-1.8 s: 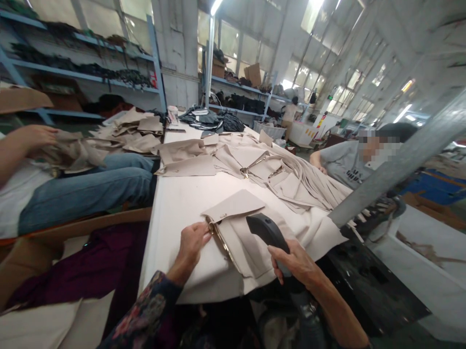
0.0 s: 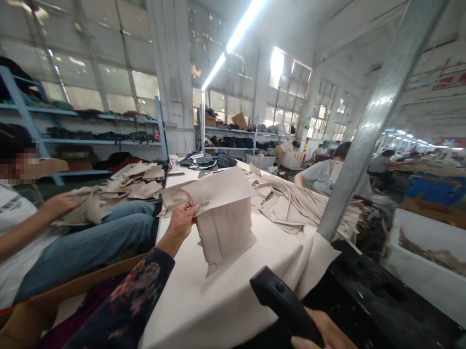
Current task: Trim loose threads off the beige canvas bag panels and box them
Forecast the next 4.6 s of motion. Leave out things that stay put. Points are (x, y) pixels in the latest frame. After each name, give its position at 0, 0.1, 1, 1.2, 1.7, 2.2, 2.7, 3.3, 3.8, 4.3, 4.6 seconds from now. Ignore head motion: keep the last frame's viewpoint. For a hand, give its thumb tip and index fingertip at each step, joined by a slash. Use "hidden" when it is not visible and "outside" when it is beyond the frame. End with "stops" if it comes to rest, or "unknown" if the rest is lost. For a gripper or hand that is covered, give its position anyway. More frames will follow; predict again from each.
black thread trimmer handpiece with hose: hidden hidden (269, 233) (259, 247) (259, 235) (284, 236) (287, 286) (252, 262) (250, 267) (226, 269) (205, 287)
beige canvas bag panel: (224, 217) (221, 219) (243, 252) (244, 262) (243, 266) (217, 217) (206, 249) (202, 248) (202, 247) (207, 248) (205, 250)
left hand: (205, 207)/(202, 204) (204, 208)/(201, 205) (222, 225)/(225, 222) (227, 227)/(231, 225) (231, 235)/(237, 233) (204, 199)/(210, 189) (225, 282)/(230, 275) (222, 283)/(229, 278) (221, 283)/(229, 278) (166, 259)/(179, 248) (174, 271)/(185, 262)

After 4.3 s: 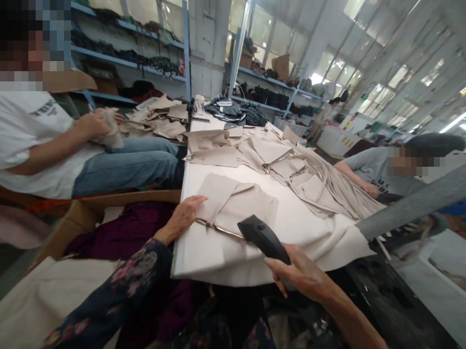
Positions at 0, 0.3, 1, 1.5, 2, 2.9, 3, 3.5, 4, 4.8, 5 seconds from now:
black thread trimmer handpiece with hose: (266, 241) (242, 252) (252, 244) (260, 256) (240, 238) (263, 232) (260, 235) (258, 222) (259, 207) (323, 237) (323, 238)
beige canvas bag panel: (235, 207) (234, 209) (228, 211) (237, 210) (236, 205) (232, 213) (231, 212) (232, 221) (240, 239) (239, 227) (240, 224)
left hand: (195, 206)/(208, 199) (202, 220)/(213, 214) (220, 217)/(212, 220) (218, 220)/(212, 228) (218, 220)/(212, 229) (204, 199)/(204, 202) (202, 194)/(201, 194) (220, 196)/(223, 187) (227, 216)/(234, 200) (220, 198)/(219, 194) (256, 205)/(254, 201)
right hand: (267, 259)/(274, 270) (242, 273)/(248, 279) (248, 262)/(255, 270) (260, 276)/(266, 282) (238, 252)/(242, 261) (260, 243)/(264, 255) (258, 249)/(263, 259) (256, 241)/(261, 251) (252, 221)/(257, 231) (317, 242)/(318, 259) (317, 242)/(319, 257)

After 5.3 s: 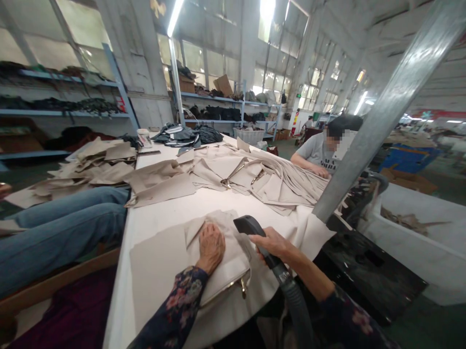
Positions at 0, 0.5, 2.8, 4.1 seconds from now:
black thread trimmer handpiece with hose: (255, 231) (239, 212) outside (349, 300)
beige canvas bag panel: (195, 260) (191, 260) outside (209, 317)
left hand: (221, 234)/(217, 228) (220, 236)/(216, 227) outside (159, 312)/(168, 272)
right hand: (249, 237)/(257, 249) (232, 213)/(238, 219) outside (351, 346)/outside

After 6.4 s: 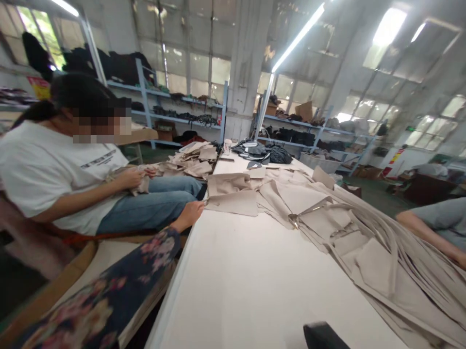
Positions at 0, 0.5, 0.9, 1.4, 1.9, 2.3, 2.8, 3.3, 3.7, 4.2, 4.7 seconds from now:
black thread trimmer handpiece with hose: hidden hidden hidden outside outside outside outside (274, 311) (280, 301) (281, 348) outside
beige canvas bag panel: hidden (237, 195) (268, 263) (277, 293) (272, 292) (269, 286) (270, 289) (283, 344) outside outside outside

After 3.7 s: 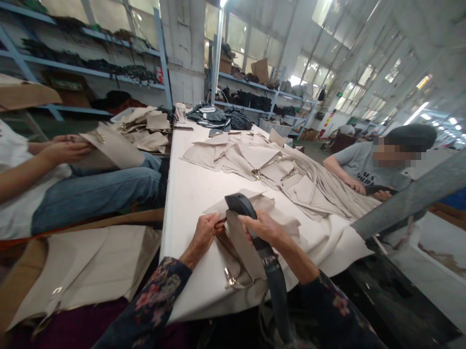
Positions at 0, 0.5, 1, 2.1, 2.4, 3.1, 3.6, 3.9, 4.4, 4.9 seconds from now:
black thread trimmer handpiece with hose: (246, 210) (248, 229) (280, 232) (272, 246) (279, 252) (341, 257) (341, 296) (299, 270) (297, 236) (242, 231)
beige canvas bag panel: (251, 239) (253, 240) (252, 241) (257, 248) (259, 249) (258, 181) (251, 225) (245, 219) (236, 218) (239, 212)
left hand: (224, 214)/(224, 219) (223, 215)/(224, 220) (223, 218)/(225, 223) (248, 234)/(254, 222) (248, 234)/(254, 223) (257, 187)/(258, 192) (255, 271)/(255, 272) (241, 262)/(253, 247) (233, 249)/(238, 243) (215, 224)/(214, 219)
right hand: (242, 219)/(248, 232) (245, 236)/(252, 249) (277, 243)/(284, 258) (273, 265)/(282, 279) (279, 273)/(291, 289) (343, 279)/(348, 304) (345, 320)/(355, 346) (301, 287)/(312, 306) (295, 249)/(302, 267) (243, 243)/(251, 253)

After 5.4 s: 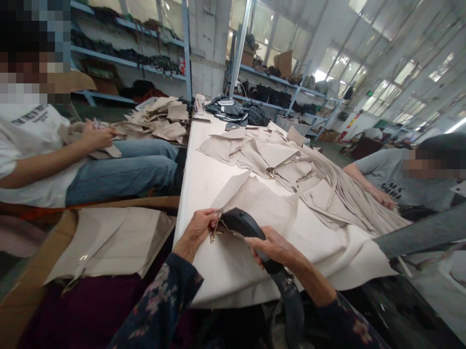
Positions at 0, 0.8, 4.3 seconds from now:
black thread trimmer handpiece with hose: (246, 226) (264, 227) hidden
beige canvas bag panel: (251, 207) (254, 217) (269, 196)
left hand: (223, 215)/(223, 216) (239, 249)/(241, 240) (255, 207)/(260, 208)
right hand: (246, 236)/(252, 246) (265, 243)/(275, 257) unknown

